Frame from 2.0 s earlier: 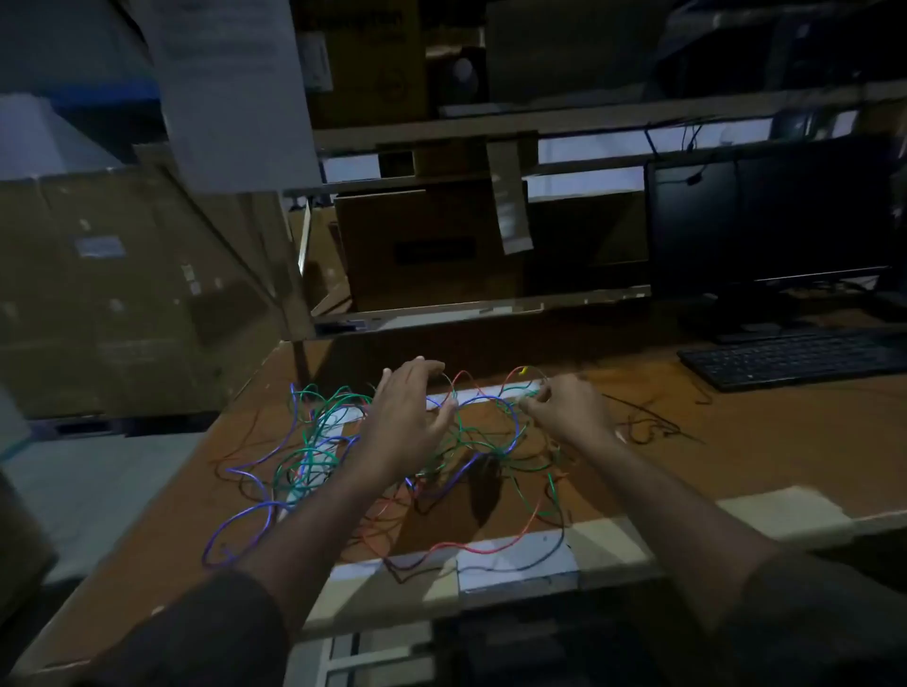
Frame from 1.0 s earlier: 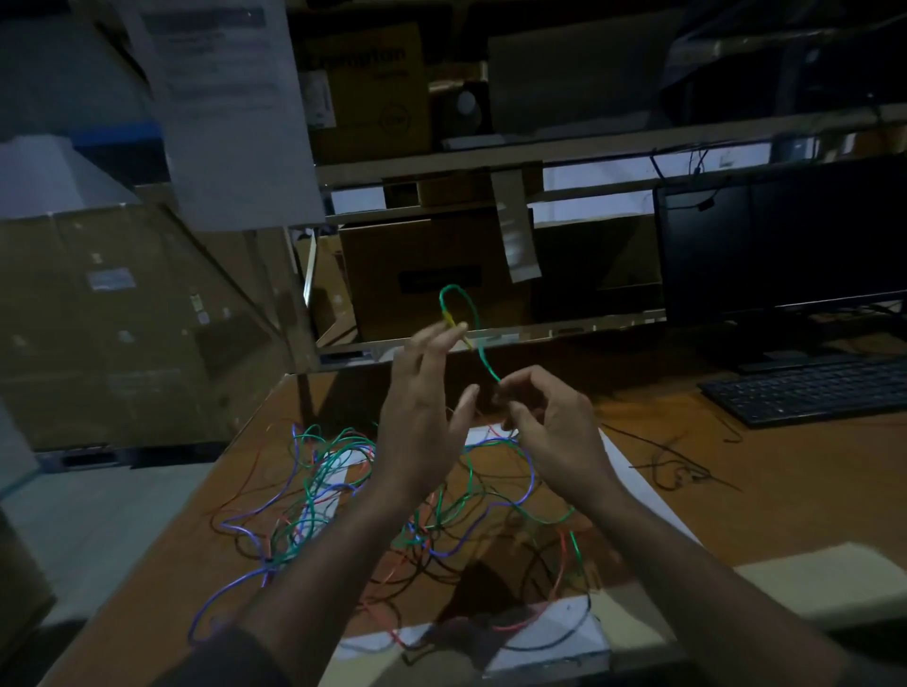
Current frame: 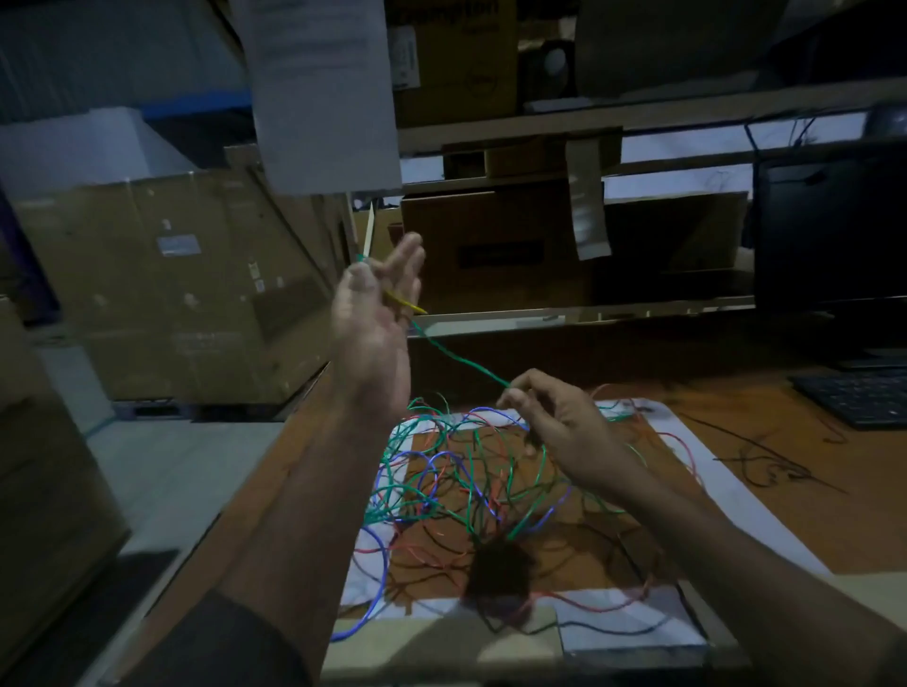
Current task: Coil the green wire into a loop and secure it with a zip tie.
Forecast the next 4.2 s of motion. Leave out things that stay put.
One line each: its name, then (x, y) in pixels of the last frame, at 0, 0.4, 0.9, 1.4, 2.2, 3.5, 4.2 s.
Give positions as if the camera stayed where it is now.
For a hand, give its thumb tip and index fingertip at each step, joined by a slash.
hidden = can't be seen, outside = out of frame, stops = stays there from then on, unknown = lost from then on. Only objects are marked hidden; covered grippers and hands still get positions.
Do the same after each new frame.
green wire with yellow tip: (468, 363) (466, 344) (444, 359) (486, 364) (466, 352) (459, 382) (468, 342)
left hand: (364, 263)/(392, 265) (440, 344)/(476, 359) (357, 295)/(375, 289) (464, 340)/(482, 363) (397, 281)/(414, 284) (452, 325)/(489, 342) (426, 312)/(437, 321)
right hand: (512, 387)/(504, 402) (486, 332)/(486, 340) (470, 406)/(474, 417) (513, 346)/(506, 365) (495, 395)/(497, 392) (491, 408)/(491, 419) (516, 361)/(503, 348)

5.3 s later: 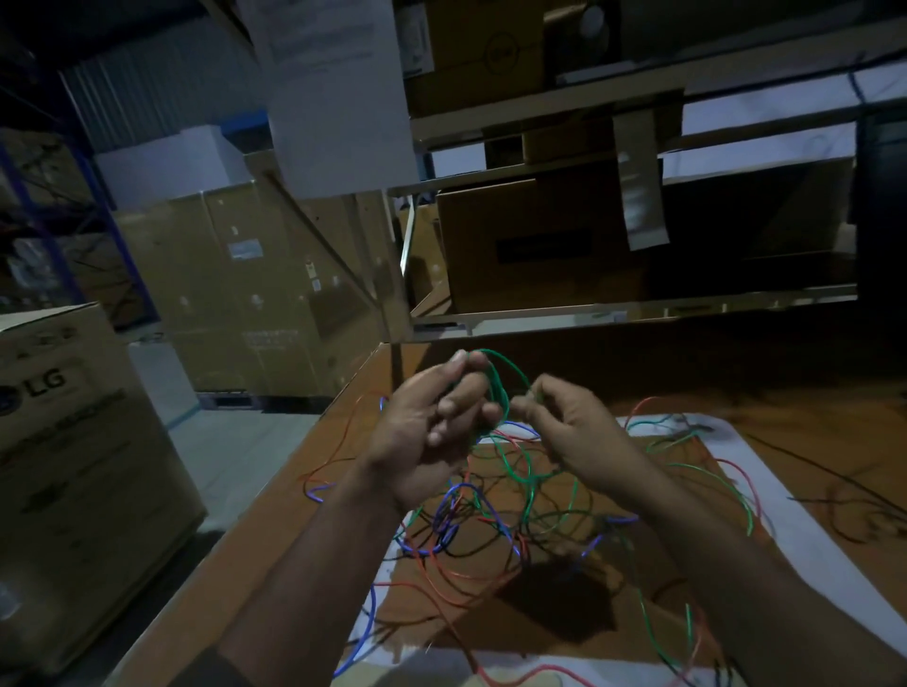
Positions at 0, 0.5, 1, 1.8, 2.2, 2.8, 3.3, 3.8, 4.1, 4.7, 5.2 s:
green wire with yellow tip: (499, 385) (424, 370) (474, 378) (393, 299) (377, 303) (423, 353) (309, 286) (404, 317) (384, 322) (448, 364) (302, 288)
left hand: (465, 350)/(489, 362) (372, 301)/(420, 291) (469, 370)/(464, 409) (371, 243)/(382, 277) (303, 233)/(319, 243) (438, 343)/(432, 390) (191, 226)/(205, 248) (378, 266)/(382, 301) (365, 251)/(376, 276) (459, 356)/(456, 405) (221, 247)/(227, 270)
right hand: (510, 399)/(528, 416) (491, 465)/(475, 446) (512, 395)/(516, 384) (440, 348)/(439, 310) (439, 394)/(435, 408) (464, 341)/(468, 339) (604, 402)/(618, 413) (481, 352)/(499, 289) (443, 430)/(432, 431) (496, 347)/(498, 346) (562, 400)/(570, 425)

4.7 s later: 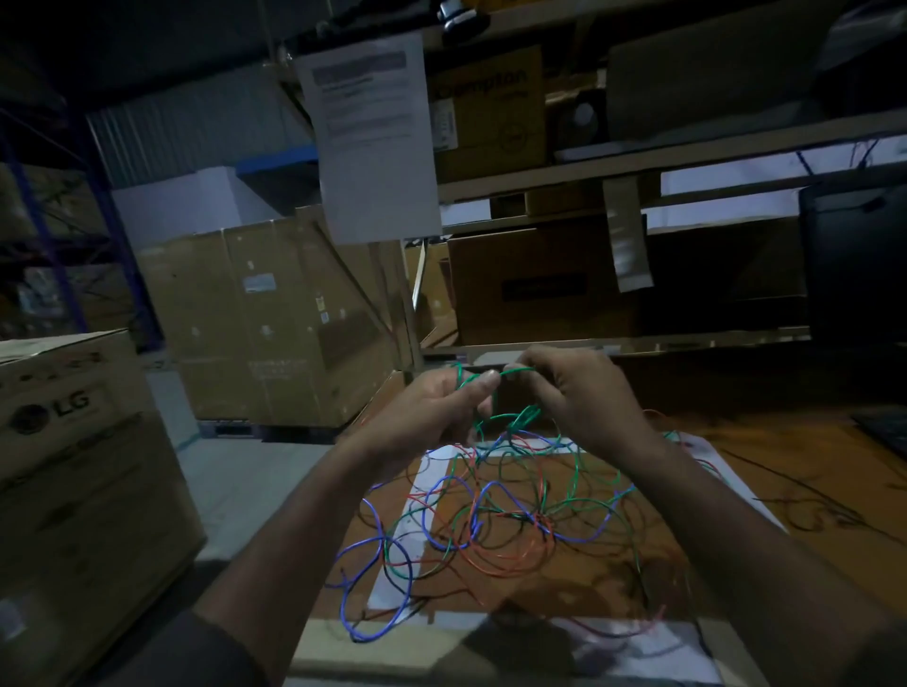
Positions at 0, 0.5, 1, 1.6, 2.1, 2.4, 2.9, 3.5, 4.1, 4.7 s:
green wire with yellow tip: (479, 380) (368, 320) (427, 342) (405, 344) (463, 376) (435, 364) (298, 343) (433, 355) (443, 379) (455, 360)
left hand: (490, 371)/(486, 409) (311, 289)/(323, 306) (401, 309)/(419, 332) (379, 299)/(386, 302) (497, 386)/(489, 402) (469, 373)/(464, 381) (322, 312)/(331, 334) (453, 334)/(459, 364) (419, 358)/(445, 347) (468, 364)/(490, 370)
right hand: (515, 368)/(516, 367) (564, 413)/(571, 436) (532, 436)/(520, 368) (492, 428)/(510, 447) (528, 361)/(521, 396) (546, 387)/(543, 399) (618, 393)/(615, 396) (494, 389)/(495, 359) (562, 373)/(553, 393) (496, 418)/(512, 421)

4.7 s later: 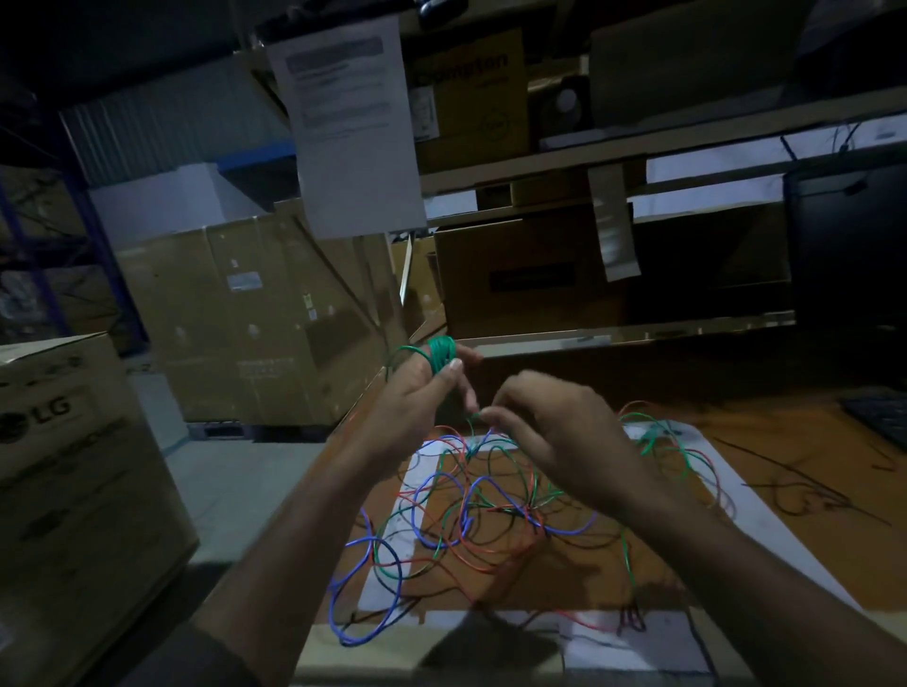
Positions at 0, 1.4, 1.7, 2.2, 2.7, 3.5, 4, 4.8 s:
green wire with yellow tip: (439, 354) (414, 359) (471, 382) (356, 340) (462, 384) (361, 354) (458, 382) (387, 354)
left hand: (453, 358)/(475, 362) (428, 355)/(456, 385) (472, 368)/(501, 383) (343, 295)/(352, 285) (466, 362)/(497, 401) (346, 321)/(356, 312) (475, 374)/(491, 397) (414, 351)/(423, 337)
right hand: (482, 412)/(499, 414) (492, 397)/(490, 396) (532, 335)/(541, 347) (525, 411)/(538, 416) (547, 318)/(542, 328) (521, 440)/(514, 437) (516, 351)/(515, 356) (495, 415)/(489, 411)

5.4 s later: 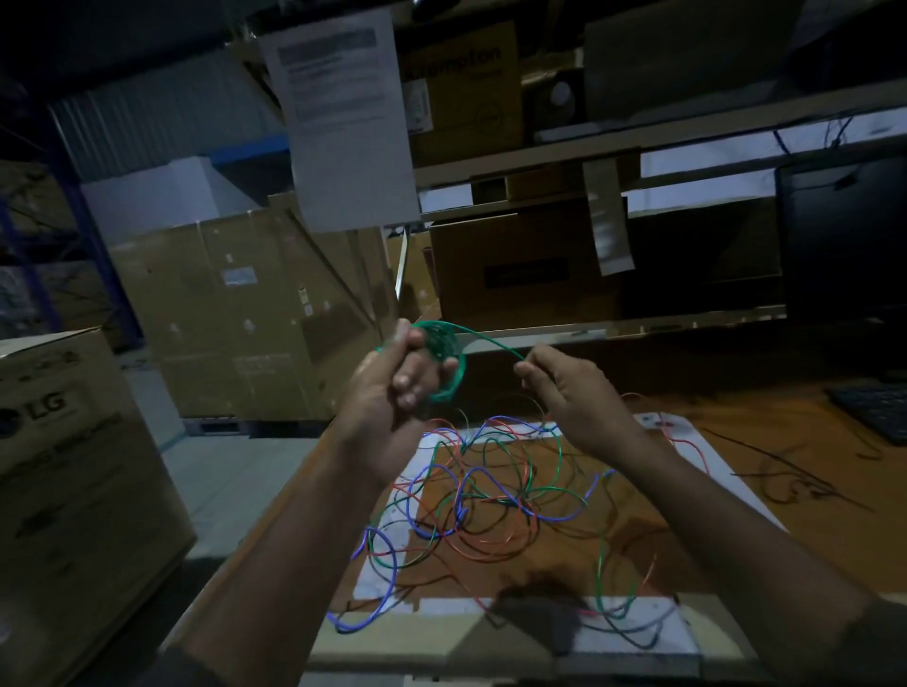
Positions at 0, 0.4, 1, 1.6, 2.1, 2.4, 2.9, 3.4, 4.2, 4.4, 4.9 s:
green wire with yellow tip: (439, 354) (347, 346) (449, 369) (375, 341) (450, 386) (442, 394) (451, 391) (416, 391) (464, 408) (476, 418) (495, 429)
left hand: (407, 321)/(422, 341) (335, 309)/(344, 306) (468, 359)/(481, 381) (375, 311)/(423, 298) (480, 386)/(481, 412) (468, 389)/(470, 418) (435, 362)/(448, 370) (418, 356)/(447, 349) (501, 423)/(501, 424) (500, 432)/(509, 427) (508, 429)/(521, 417)
right hand: (521, 359)/(525, 379) (506, 431)/(493, 422) (521, 339)/(522, 352) (498, 427)/(488, 424) (511, 392)/(511, 383) (520, 405)/(496, 390) (517, 390)/(506, 383) (483, 439)/(476, 431) (484, 402)/(486, 395) (487, 410)/(490, 410) (493, 403)/(484, 370)

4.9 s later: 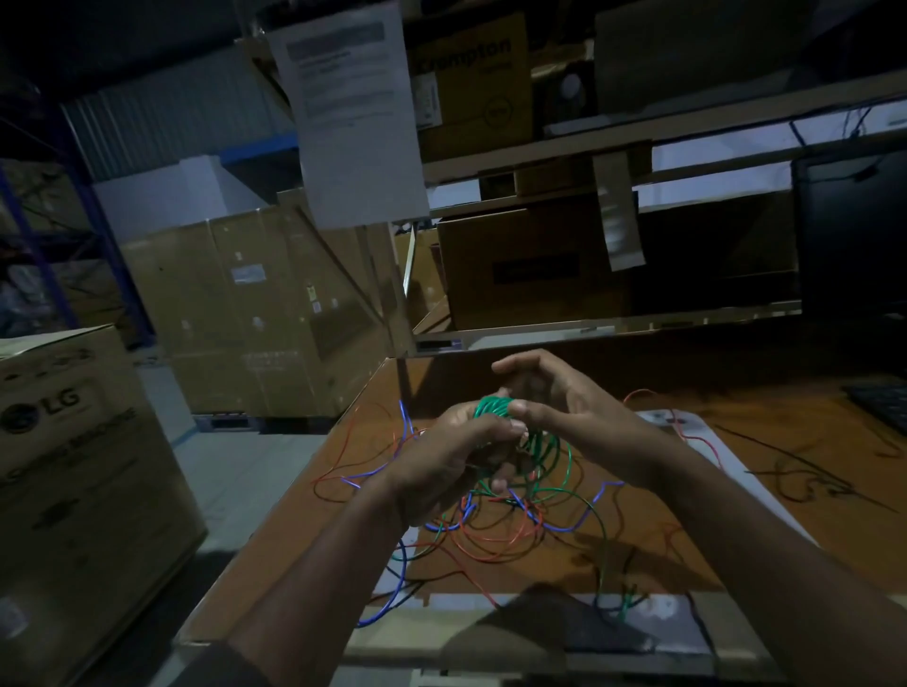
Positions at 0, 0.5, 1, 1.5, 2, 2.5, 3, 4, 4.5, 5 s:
green wire with yellow tip: (507, 425) (504, 427) (499, 431) (501, 420) (518, 403) (526, 401) (511, 411) (550, 425) (645, 439) (715, 430)
left hand: (520, 425)/(533, 413) (494, 364)/(500, 415) (494, 370)/(496, 413) (453, 369)/(490, 378) (498, 402)/(495, 381) (483, 400)/(486, 399) (502, 420)/(504, 423) (518, 382)/(545, 422) (629, 395)/(632, 424) (689, 392)/(709, 424)
right hand: (505, 399)/(496, 365) (511, 383)/(503, 384) (506, 392)/(509, 396) (511, 382)/(512, 369) (539, 361)/(543, 363) (543, 360)/(550, 359) (522, 372)/(528, 367) (564, 400)/(564, 393) (666, 417)/(659, 408) (853, 461)/(835, 458)

